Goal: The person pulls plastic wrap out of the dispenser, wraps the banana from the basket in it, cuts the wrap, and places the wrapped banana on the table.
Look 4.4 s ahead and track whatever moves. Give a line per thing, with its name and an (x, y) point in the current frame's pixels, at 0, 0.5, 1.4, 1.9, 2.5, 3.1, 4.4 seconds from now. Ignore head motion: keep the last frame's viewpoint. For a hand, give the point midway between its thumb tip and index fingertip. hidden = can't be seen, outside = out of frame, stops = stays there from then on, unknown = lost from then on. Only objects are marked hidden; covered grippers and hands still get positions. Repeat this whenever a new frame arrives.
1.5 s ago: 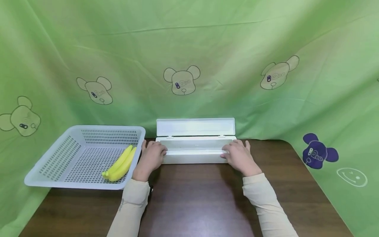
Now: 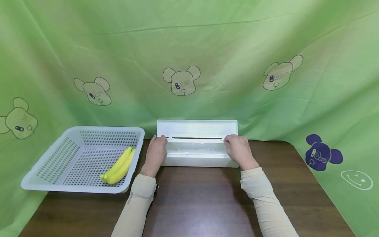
clear plastic wrap sheet: (197, 147) (197, 147) (197, 144) (196, 143) (196, 136) (197, 130) (197, 121)
left hand: (176, 143) (179, 142) (178, 138) (176, 134) (176, 127) (175, 116) (173, 103)
right hand: (235, 142) (234, 143) (236, 140) (236, 134) (237, 127) (240, 117) (243, 102)

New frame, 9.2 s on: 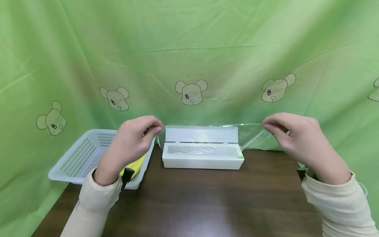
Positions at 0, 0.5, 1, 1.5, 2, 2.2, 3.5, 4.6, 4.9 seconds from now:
clear plastic wrap sheet: (208, 136) (208, 166) (208, 190) (206, 201) (205, 203) stops
left hand: (172, 130) (171, 174) (166, 214) outside (172, 236) outside (179, 226) (163, 190) (152, 175)
right hand: (273, 126) (270, 181) (276, 232) outside outside outside (252, 228) (248, 152) (248, 152)

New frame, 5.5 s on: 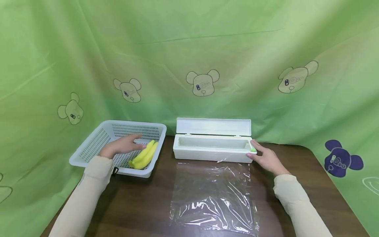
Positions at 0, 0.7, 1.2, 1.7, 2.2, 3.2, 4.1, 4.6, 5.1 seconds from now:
bunch of yellow bananas: (144, 156) (145, 155) (143, 151) (138, 149) (139, 137) (141, 127) (157, 132) (168, 142) (183, 150)
left hand: (155, 140) (146, 158) (139, 154) (137, 137) (136, 127) (134, 117) (148, 126) (160, 136) (175, 144)

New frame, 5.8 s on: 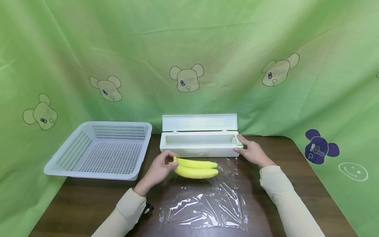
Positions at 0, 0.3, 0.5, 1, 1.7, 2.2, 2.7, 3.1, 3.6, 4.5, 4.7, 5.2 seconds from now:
bunch of yellow bananas: (195, 169) (200, 177) (201, 177) (201, 182) stops
clear plastic wrap sheet: (203, 192) (203, 192) (203, 192) (203, 192) (202, 192) (202, 191) (202, 192) (203, 194) (202, 187) (201, 175) stops
left hand: (188, 161) (192, 169) (194, 172) (191, 170) (178, 222) (175, 219) (172, 223) (168, 227) (167, 215) (167, 188) (169, 183) (176, 168)
right hand: (246, 141) (245, 141) (245, 141) (248, 143) (243, 219) (250, 220) (252, 226) (253, 234) (252, 220) (253, 187) (251, 182) (245, 174)

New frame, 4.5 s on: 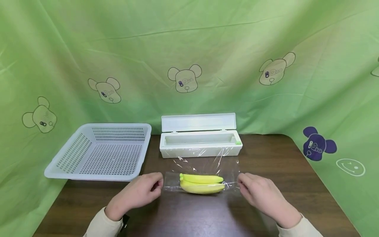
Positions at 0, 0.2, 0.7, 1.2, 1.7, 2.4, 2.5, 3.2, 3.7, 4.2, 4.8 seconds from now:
bunch of yellow bananas: (202, 184) (202, 184) (202, 184) (202, 184) (202, 184) (202, 183) (202, 183) (201, 184) (200, 176) (197, 167) (198, 164)
clear plastic wrap sheet: (201, 174) (201, 173) (201, 172) (201, 173) (203, 172) (202, 172) (202, 171) (201, 170) (200, 164) (199, 160) (199, 160)
left hand: (168, 188) (170, 183) (176, 168) (178, 180) (175, 171) (200, 173) (199, 173) (196, 175) (195, 168) (192, 161) (187, 156)
right hand: (252, 185) (251, 181) (244, 173) (239, 181) (245, 174) (225, 183) (224, 183) (224, 179) (224, 169) (225, 161) (233, 153)

